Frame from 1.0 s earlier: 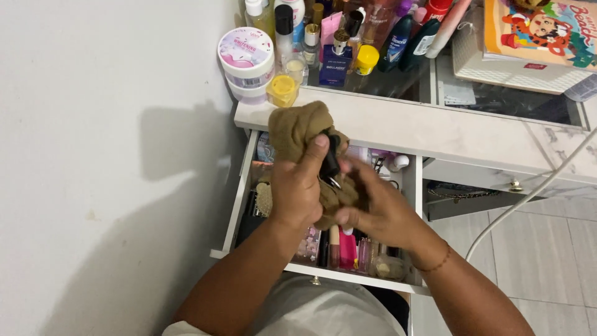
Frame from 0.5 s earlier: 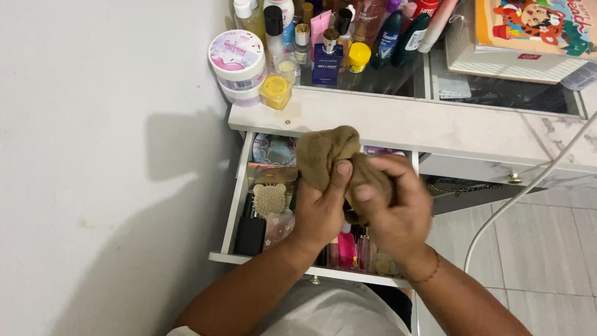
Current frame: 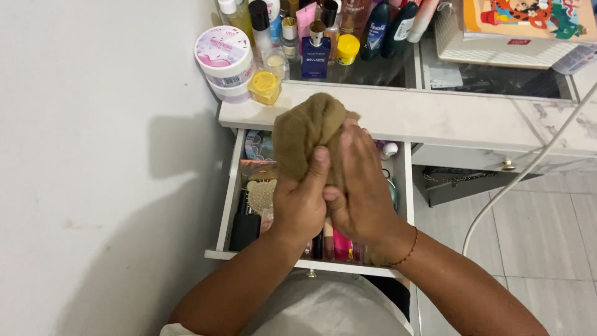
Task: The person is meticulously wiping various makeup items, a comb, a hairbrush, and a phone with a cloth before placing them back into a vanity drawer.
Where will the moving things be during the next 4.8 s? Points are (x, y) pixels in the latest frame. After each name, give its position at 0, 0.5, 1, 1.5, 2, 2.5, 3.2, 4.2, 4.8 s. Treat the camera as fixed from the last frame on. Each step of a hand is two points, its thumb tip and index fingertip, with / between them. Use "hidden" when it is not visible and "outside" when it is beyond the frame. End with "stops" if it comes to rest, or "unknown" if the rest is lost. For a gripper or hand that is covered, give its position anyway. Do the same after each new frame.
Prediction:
olive brown cloth: (312, 138) (327, 151) (309, 151) (312, 160) (310, 152) (330, 147) (356, 138) (342, 121) (377, 148)
small black cosmetic bottle: hidden hidden hidden (314, 178) (336, 180) (357, 168) (400, 134) (329, 233) (324, 237)
left hand: (330, 150)/(323, 125) (304, 144)/(322, 140) (335, 165)/(346, 150) (287, 156)/(301, 137) (330, 155)/(339, 147) (346, 161)/(345, 152) (376, 167)/(362, 152) (351, 119)/(347, 93) (377, 141)/(373, 135)
right hand: (329, 190)/(341, 132) (302, 236)/(294, 192) (338, 189)/(338, 137) (308, 234)/(308, 193) (346, 186)/(340, 143) (351, 182)/(364, 146) (404, 138)/(411, 114) (335, 232)/(332, 214) (354, 204)/(381, 145)

